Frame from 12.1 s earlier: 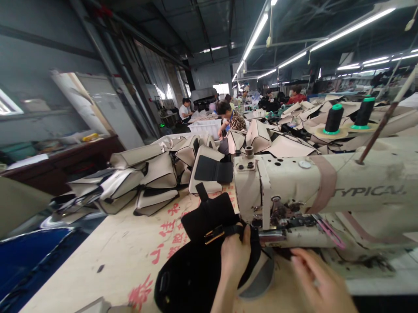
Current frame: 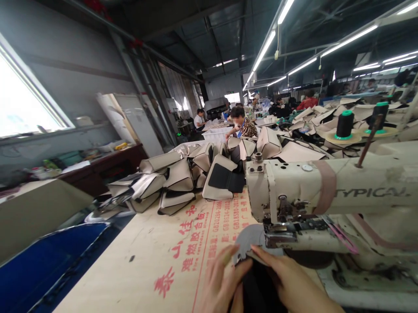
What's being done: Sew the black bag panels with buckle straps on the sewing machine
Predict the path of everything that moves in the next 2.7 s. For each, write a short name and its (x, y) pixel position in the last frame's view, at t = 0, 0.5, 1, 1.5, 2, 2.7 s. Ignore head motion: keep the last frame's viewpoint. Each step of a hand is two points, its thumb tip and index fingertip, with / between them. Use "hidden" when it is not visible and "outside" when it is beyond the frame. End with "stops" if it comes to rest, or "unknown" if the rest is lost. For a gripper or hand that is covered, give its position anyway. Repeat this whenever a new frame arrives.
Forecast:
black and beige bag with buckle strap: (257, 287) (266, 285) (266, 277) (273, 282) (270, 285) (265, 289)
left hand: (240, 290)/(248, 262) (240, 285)/(264, 266) (260, 289)/(271, 278) (269, 268)/(273, 268) (259, 273)/(271, 274) (257, 256)/(260, 250)
right hand: (279, 276)/(254, 248) (285, 278)/(268, 259) (283, 279)/(273, 278) (280, 278)/(278, 281) (275, 272)/(276, 277) (268, 258)/(265, 262)

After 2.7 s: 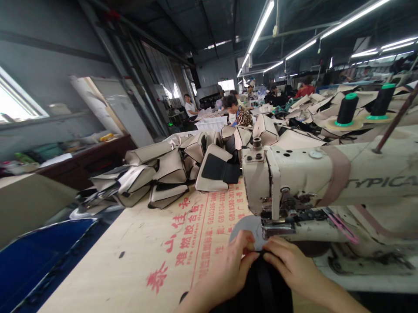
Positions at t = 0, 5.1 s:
black and beige bag with buckle strap: (263, 289) (212, 244)
left hand: (254, 254)/(256, 247) (254, 220)/(257, 224)

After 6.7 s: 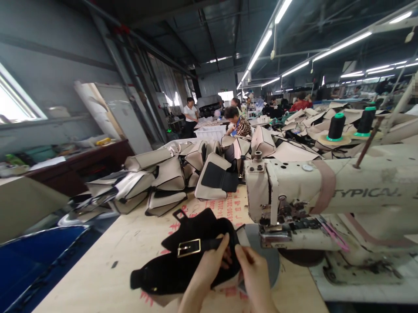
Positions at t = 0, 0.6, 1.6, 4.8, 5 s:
black and beige bag with buckle strap: (191, 263) (189, 271) (206, 265) stops
small red thread snips: hidden (271, 233) (258, 237) (303, 278) (287, 246)
left hand: (229, 236)/(231, 248) (236, 282)/(237, 269) (266, 225)/(266, 220) unknown
right hand: (240, 250)/(235, 257) (262, 228)/(265, 231) (267, 240)/(262, 243) (285, 273)/(286, 281) (277, 243)/(277, 245)

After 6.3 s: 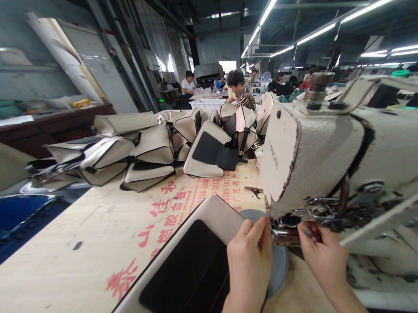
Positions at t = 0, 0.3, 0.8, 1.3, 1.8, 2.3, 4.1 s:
small red thread snips: (313, 233) (313, 233) (287, 238) (296, 248) (291, 240) (288, 238) (357, 284)
left hand: (267, 228)/(270, 224) (269, 228)/(273, 226) (264, 228)/(273, 228) (264, 234)/(270, 221) (266, 231)/(269, 225) (266, 227)/(272, 222) (282, 264)/(278, 271)
right hand: (303, 226)/(305, 232) (303, 226)/(305, 229) (288, 231)/(287, 228) (301, 243)/(292, 230) (298, 234)/(286, 223) (295, 235)/(285, 222) (312, 260)/(306, 265)

